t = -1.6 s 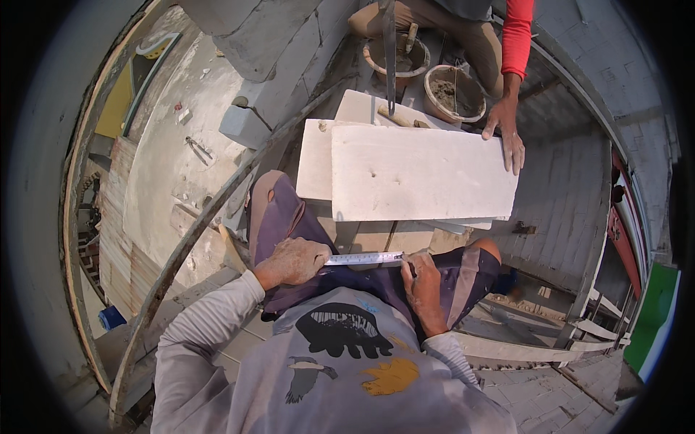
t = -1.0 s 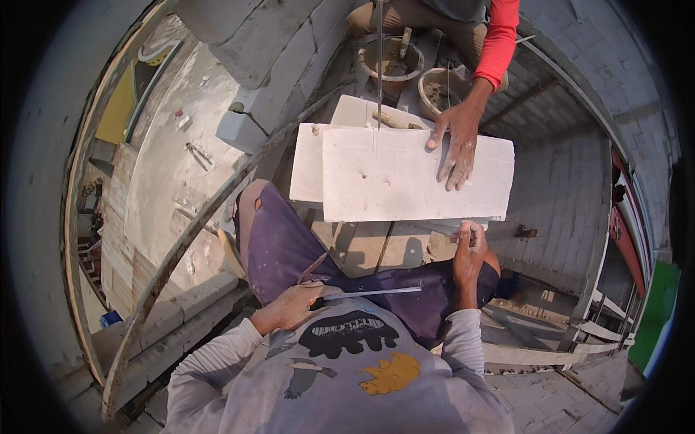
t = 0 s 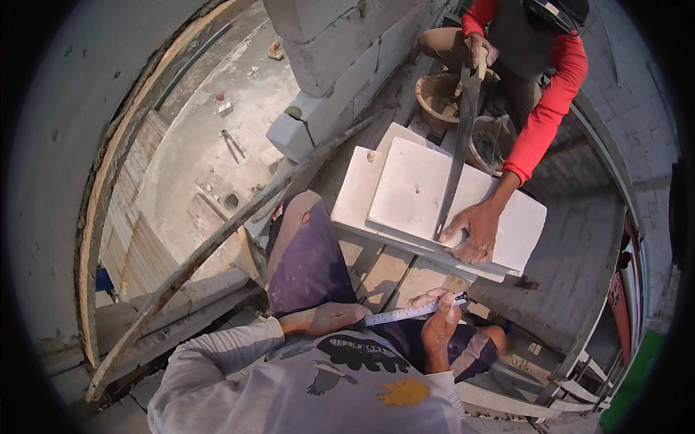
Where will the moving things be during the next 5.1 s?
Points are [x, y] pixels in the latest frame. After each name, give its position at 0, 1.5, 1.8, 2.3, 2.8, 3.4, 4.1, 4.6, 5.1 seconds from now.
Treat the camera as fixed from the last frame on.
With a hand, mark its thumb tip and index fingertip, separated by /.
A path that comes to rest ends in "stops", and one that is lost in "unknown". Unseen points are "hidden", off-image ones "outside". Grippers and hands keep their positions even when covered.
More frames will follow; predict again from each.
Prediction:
black and orange tape measure: [353, 321] [377, 324] [370, 325] [360, 317] [349, 316] [346, 312] [368, 302] stops
left hand: [362, 313]/[370, 315] [392, 192]/[370, 172] [390, 192]/[370, 170] [391, 191]/[377, 167] [389, 191]/[378, 165] [388, 192]/[377, 167] [390, 188]/[377, 164] [390, 184]/[383, 159] [389, 183]/[383, 159]
right hand: [449, 295]/[428, 294] [366, 333]/[363, 321] [361, 336]/[360, 323] [349, 323]/[357, 312] [337, 321]/[347, 312] [334, 317]/[345, 306] [356, 306]/[365, 298] [356, 310]/[361, 300] [353, 307]/[359, 300]

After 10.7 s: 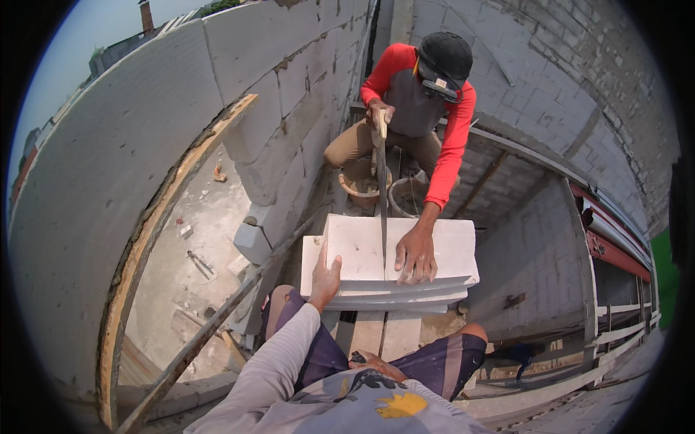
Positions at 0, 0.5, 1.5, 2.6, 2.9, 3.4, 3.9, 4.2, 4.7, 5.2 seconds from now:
left hand: [339, 257]/[327, 240] [342, 256]/[330, 238] [337, 255]/[324, 238] [339, 254]/[326, 238] [339, 254]/[328, 238] [336, 252]/[323, 233] [345, 219]/[334, 208] [342, 217]/[329, 206] stops
right hand: [347, 365]/[348, 361] [348, 363]/[350, 358] [348, 365]/[350, 361] [352, 365]/[352, 359] [353, 366]/[353, 359] [348, 365]/[350, 354] [342, 362]/[350, 347] stops

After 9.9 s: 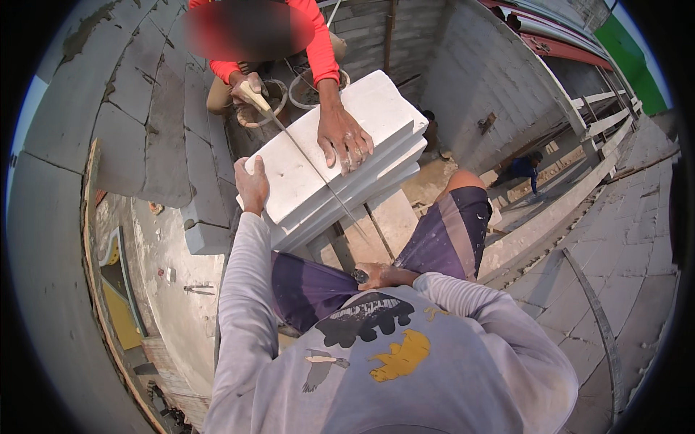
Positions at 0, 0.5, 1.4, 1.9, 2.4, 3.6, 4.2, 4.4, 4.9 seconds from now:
black and orange tape measure: [361, 276] [362, 279] [361, 281] [362, 276] [362, 278] [363, 278] [365, 278] [368, 276] [375, 275]
right hand: [360, 290]/[358, 266] [358, 295]/[358, 274] [360, 294]/[359, 275] [360, 289]/[361, 266] [360, 290]/[360, 270] [361, 292]/[361, 277] [363, 291]/[365, 276] [364, 289]/[363, 269] [370, 285]/[373, 276]

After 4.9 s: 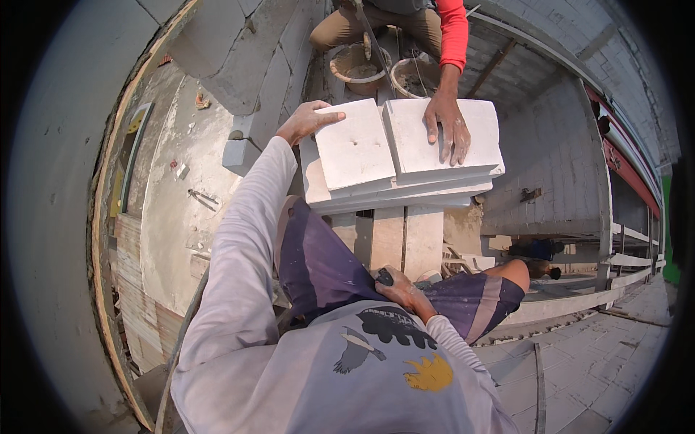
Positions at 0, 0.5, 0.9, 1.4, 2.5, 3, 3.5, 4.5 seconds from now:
black and orange tape measure: [384, 278] [400, 226] [385, 223] [422, 220] [387, 249] [393, 246] [395, 246] [402, 250]
small white concrete block piece: [354, 145] [350, 154] [343, 161] [354, 164] [325, 194] [324, 183] [313, 190] [317, 118]
left hand: [343, 117]/[334, 114] [336, 165]/[326, 116] [337, 185]/[303, 128] [344, 201]/[327, 162] [304, 223]/[301, 218] [319, 209]/[303, 205] [310, 218]/[290, 210] [330, 132]/[301, 135]
right hand: [377, 285]/[382, 277] [390, 230]/[404, 198] [374, 231]/[385, 201] [417, 219]/[416, 212] [381, 254]/[384, 251] [385, 252]/[389, 248] [388, 254]/[392, 248] [394, 257]/[397, 251]

